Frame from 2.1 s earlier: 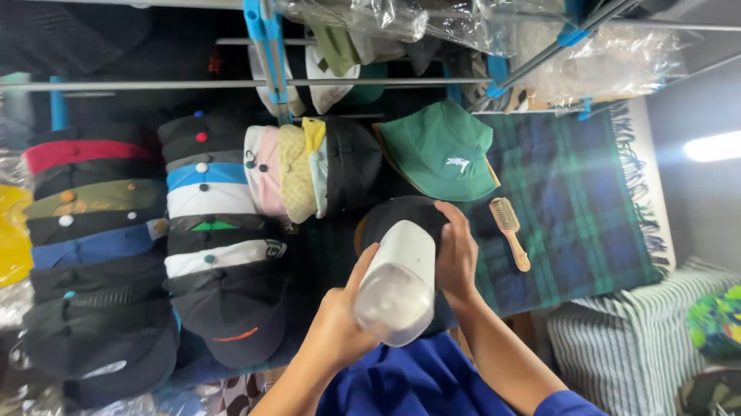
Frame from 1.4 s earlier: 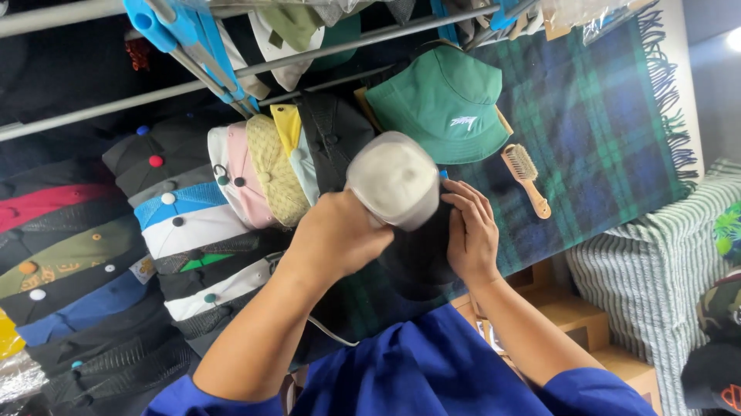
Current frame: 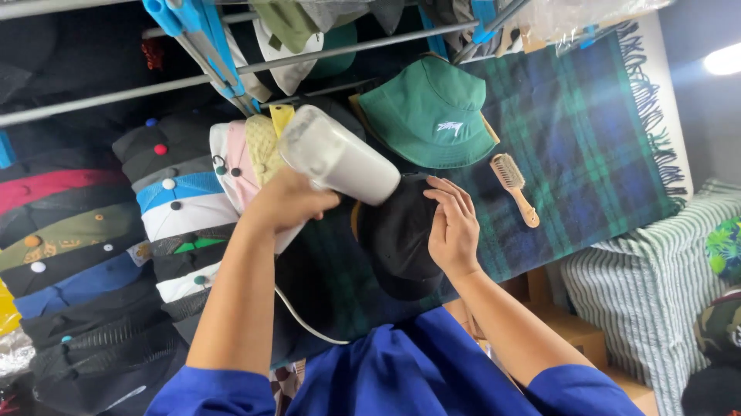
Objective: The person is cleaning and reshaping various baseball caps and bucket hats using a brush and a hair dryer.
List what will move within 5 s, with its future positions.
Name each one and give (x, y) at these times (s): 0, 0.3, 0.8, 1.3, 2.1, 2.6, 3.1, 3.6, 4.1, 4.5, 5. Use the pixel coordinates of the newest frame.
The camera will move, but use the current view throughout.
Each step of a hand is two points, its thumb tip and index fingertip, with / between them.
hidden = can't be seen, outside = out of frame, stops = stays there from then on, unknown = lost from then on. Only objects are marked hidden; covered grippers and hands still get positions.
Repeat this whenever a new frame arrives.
white handheld steamer (hair dryer): (340, 158) (404, 184) (334, 200) (389, 226) (393, 227) (365, 209) (340, 231) (348, 230) (336, 250) (332, 251) (333, 269)
left hand: (349, 201)/(332, 214) (375, 229)/(352, 186) (341, 230)/(324, 214) (374, 263)/(342, 226) (377, 268)/(342, 227) (364, 254)/(327, 238) (342, 269)/(330, 270) (342, 270)/(329, 262) (339, 275)/(332, 283) (348, 283)/(343, 280) (358, 295)/(347, 275)
right hand: (447, 203)/(425, 195) (446, 205)/(431, 196) (445, 209)/(426, 198) (442, 208)/(423, 194) (424, 241)/(416, 208) (406, 194)/(395, 184) (403, 193)/(380, 189) (405, 193)/(382, 190) (404, 192)/(380, 188) (407, 189)/(383, 187) (409, 186)/(394, 184)

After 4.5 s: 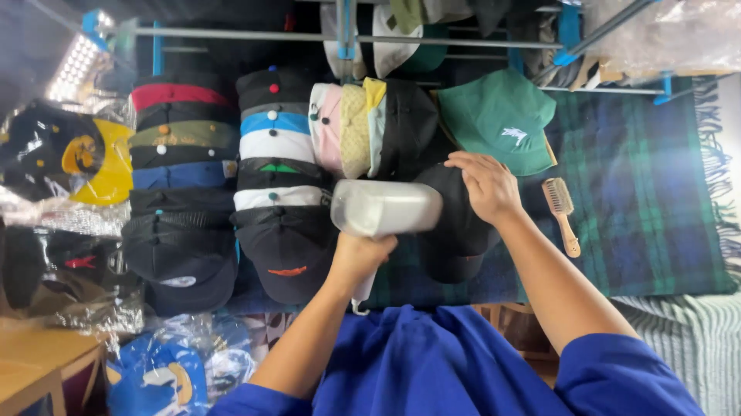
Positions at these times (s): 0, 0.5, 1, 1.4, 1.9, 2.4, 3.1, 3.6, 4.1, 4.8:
white handheld steamer (hair dryer): (387, 208) (379, 231) (402, 272) (426, 292) (436, 307) (437, 303) (481, 293) (491, 299) (516, 307) (522, 246)
left hand: (394, 239)/(388, 238) (396, 259)/(389, 242) (430, 288)/(423, 287) (451, 307)/(454, 318) (462, 311)/(469, 327) (466, 312)/(469, 314) (492, 310)/(454, 290) (506, 311)/(464, 296) (521, 332)/(487, 295) (481, 199)/(485, 180)
right hand: (468, 170)/(447, 163) (470, 167)/(457, 164) (455, 196)/(443, 183) (448, 208)/(427, 192) (446, 210)/(426, 194) (457, 210)/(451, 210) (451, 211)/(432, 191) (452, 210)/(433, 191) (527, 231)/(522, 230) (520, 271)/(529, 250)

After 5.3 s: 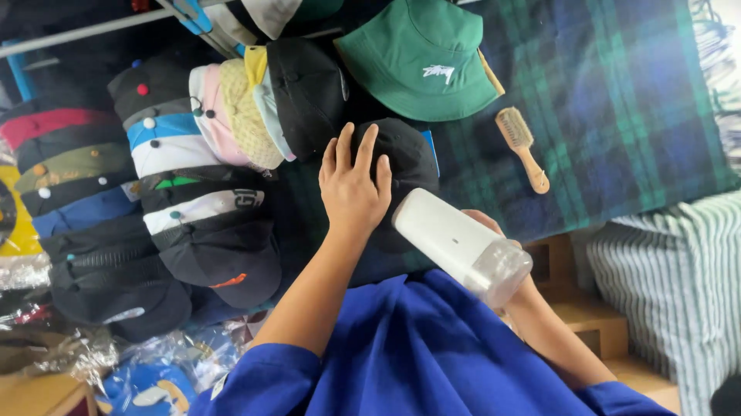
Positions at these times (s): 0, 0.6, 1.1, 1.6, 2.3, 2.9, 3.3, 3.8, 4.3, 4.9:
white handheld steamer (hair dryer): (461, 246) (456, 261) (472, 228) (479, 182) (453, 110) (435, 89) (466, 114) (473, 187) (497, 188) (505, 186)
left hand: (381, 158)/(373, 128) (388, 172)/(371, 133) (403, 176)/(373, 130) (393, 153)/(373, 118) (383, 154)/(374, 120) (388, 147)/(368, 121) (384, 151)/(377, 126) (382, 153)/(379, 128) (383, 153)/(375, 130) (429, 164)/(424, 143)
right hand: (461, 232)/(471, 235) (433, 249)/(433, 268) (447, 247)/(450, 262) (469, 218)/(475, 229) (465, 141)/(481, 143) (467, 112)/(470, 112) (477, 146)/(489, 152) (472, 216)/(477, 210) (477, 204)/(478, 215) (478, 203)/(479, 217)

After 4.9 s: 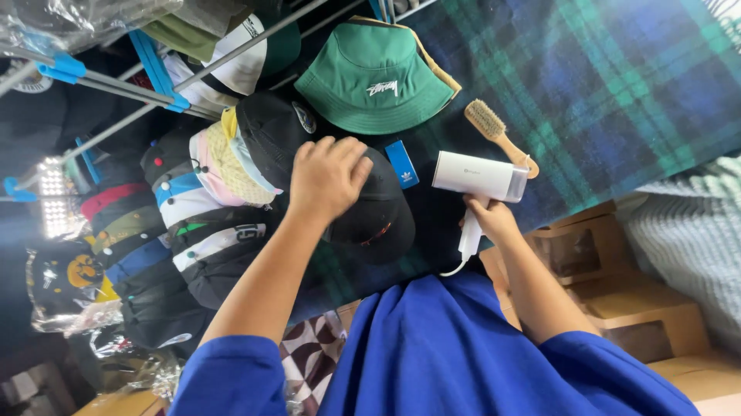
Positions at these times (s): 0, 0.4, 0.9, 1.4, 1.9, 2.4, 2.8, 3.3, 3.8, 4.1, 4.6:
wooden brush: (500, 138) (500, 138) (503, 132) (442, 127) (393, 160) (412, 187) (396, 142) (443, 249) (319, 145) (268, 207) (273, 201)
left hand: (378, 173)/(372, 155) (385, 172)/(374, 158) (368, 218)/(373, 208) (336, 177)/(313, 158) (337, 177)/(313, 157) (337, 177)/(313, 158) (331, 181)/(312, 160) (312, 219)/(313, 204) (369, 237)/(356, 222) (364, 237)/(362, 231) (365, 239)/(363, 237)
right hand: (449, 200)/(466, 212) (457, 203)/(474, 216) (515, 158)/(525, 142) (477, 159)/(466, 130) (417, 193)/(409, 163) (438, 223)/(430, 194) (421, 173)/(412, 147) (473, 268)/(466, 244) (356, 163)/(354, 151) (297, 207)/(304, 201) (288, 197)/(296, 188)

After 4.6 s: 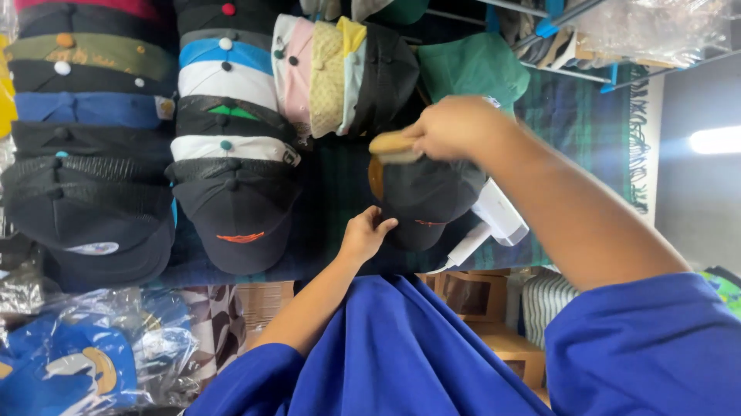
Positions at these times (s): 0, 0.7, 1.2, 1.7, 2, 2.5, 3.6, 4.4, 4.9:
wooden brush: (399, 144) (457, 241) (445, 267) (397, 263) (505, 224) (512, 176) stops
black baseball cap with orange logo: (426, 194) (426, 194) (426, 194) (426, 194) (426, 194) (426, 194) (412, 178) (394, 184) (454, 164)
left hand: (394, 222)/(384, 219) (391, 222)/(382, 225) (381, 225)/(380, 224) (380, 226)/(377, 227) (375, 216)/(372, 207) (385, 195)/(376, 161) (380, 211)/(370, 179) (373, 153)/(372, 148) (458, 145)/(454, 129)
right hand: (419, 148)/(413, 144) (462, 266)/(463, 248) (446, 292)/(452, 270) (411, 278)/(396, 255) (524, 247)/(510, 226) (461, 187)/(458, 155) (452, 211)/(443, 212) (418, 215)/(410, 210) (462, 144)/(450, 124)

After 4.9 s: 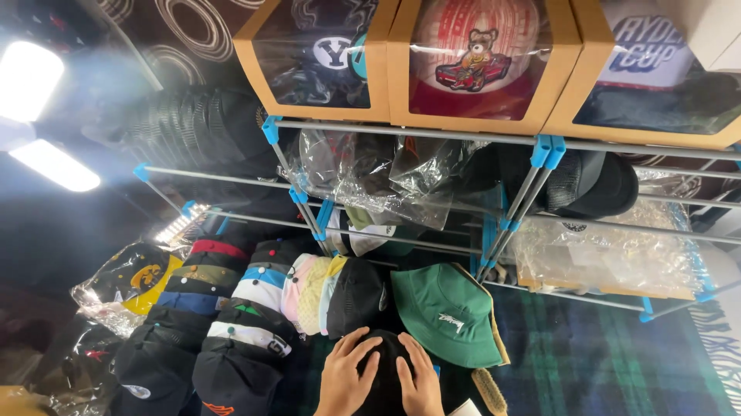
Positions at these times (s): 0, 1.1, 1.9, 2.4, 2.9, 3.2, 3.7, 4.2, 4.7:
black baseball cap with orange logo: (382, 372) (384, 380) (375, 374) (373, 408) (383, 404) (385, 397) stops
left hand: (376, 352)/(379, 338) (377, 355)/(380, 339) (358, 345)/(373, 348) (359, 348)/(372, 347) (381, 360)/(383, 333) (382, 347)/(379, 331) (384, 335)/(383, 332) (384, 325)/(387, 322) (366, 346)/(380, 331)
right hand: (399, 355)/(399, 336) (403, 358)/(403, 336) (408, 360)/(407, 338) (404, 360)/(401, 338) (391, 376)/(400, 354) (406, 342)/(406, 342) (397, 315)/(389, 315) (392, 321)/(390, 312) (388, 320)/(393, 313)

